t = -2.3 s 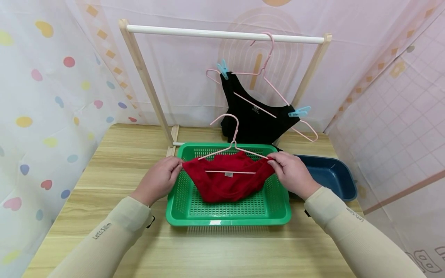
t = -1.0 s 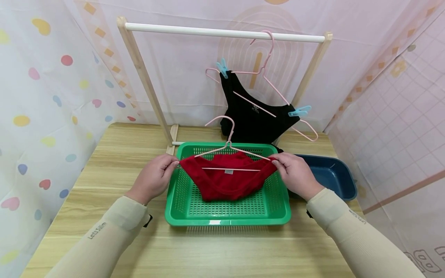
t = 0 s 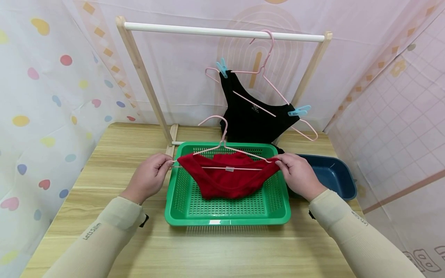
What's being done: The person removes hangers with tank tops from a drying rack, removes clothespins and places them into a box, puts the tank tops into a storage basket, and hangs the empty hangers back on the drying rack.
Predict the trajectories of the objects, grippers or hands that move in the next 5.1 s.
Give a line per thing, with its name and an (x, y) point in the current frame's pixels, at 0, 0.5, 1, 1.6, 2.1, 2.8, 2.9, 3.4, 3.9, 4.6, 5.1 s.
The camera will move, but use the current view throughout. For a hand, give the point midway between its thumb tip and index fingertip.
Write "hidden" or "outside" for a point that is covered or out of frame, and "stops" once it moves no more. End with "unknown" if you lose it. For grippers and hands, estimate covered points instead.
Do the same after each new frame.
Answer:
pink wire hanger: (222, 152) (219, 151) (218, 151) (216, 151) (214, 150) stops
left hand: (163, 163) (161, 162) (160, 162) (158, 162) stops

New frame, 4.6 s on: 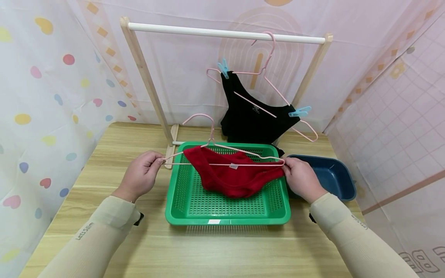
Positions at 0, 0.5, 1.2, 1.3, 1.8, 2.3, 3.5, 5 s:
pink wire hanger: (212, 150) (213, 151) (216, 153) (216, 153) (220, 157) (224, 158) (229, 157) (241, 157)
left hand: (155, 160) (156, 160) (158, 163) (159, 163) (162, 165) (166, 165) (177, 164) (174, 161)
right hand: (270, 166) (267, 164) (260, 165) (260, 165) (257, 169) (258, 170) (263, 171) (274, 172)

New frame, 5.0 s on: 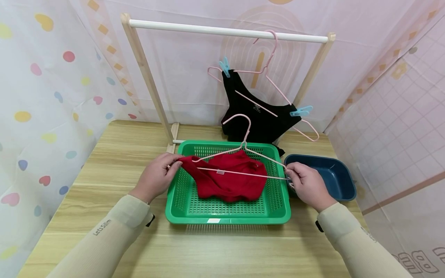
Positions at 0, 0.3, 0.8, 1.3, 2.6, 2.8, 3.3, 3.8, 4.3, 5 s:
pink wire hanger: (242, 156) (246, 155) (251, 153) (255, 152) (261, 139) (260, 138) (256, 133) (251, 124) (242, 106) (221, 79)
left hand: (174, 160) (173, 160) (173, 161) (173, 162) (175, 164) (176, 164) (180, 169) (185, 175) unknown
right hand: (275, 171) (278, 171) (283, 170) (286, 168) (289, 164) (289, 163) (285, 160) (280, 156) (274, 143) (255, 121)

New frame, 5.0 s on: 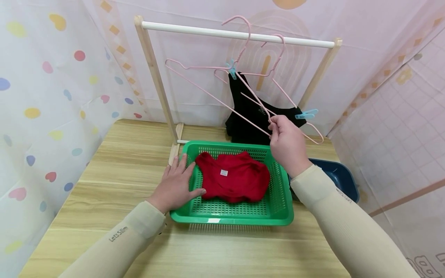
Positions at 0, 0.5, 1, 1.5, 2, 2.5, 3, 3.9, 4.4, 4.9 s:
pink wire hanger: (227, 81) (211, 75) (196, 77) (189, 83) stops
right hand: (261, 123) (244, 117) (231, 116) (224, 119) (224, 121) (224, 123) (230, 131) (262, 174) (262, 179) (261, 179)

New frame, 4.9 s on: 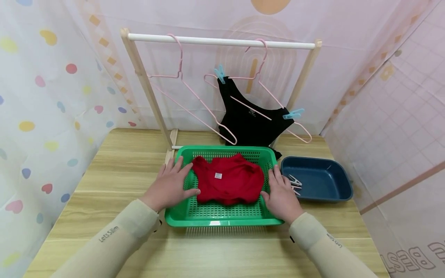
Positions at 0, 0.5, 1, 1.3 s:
left hand: (187, 176) (204, 147) (214, 105) (214, 96)

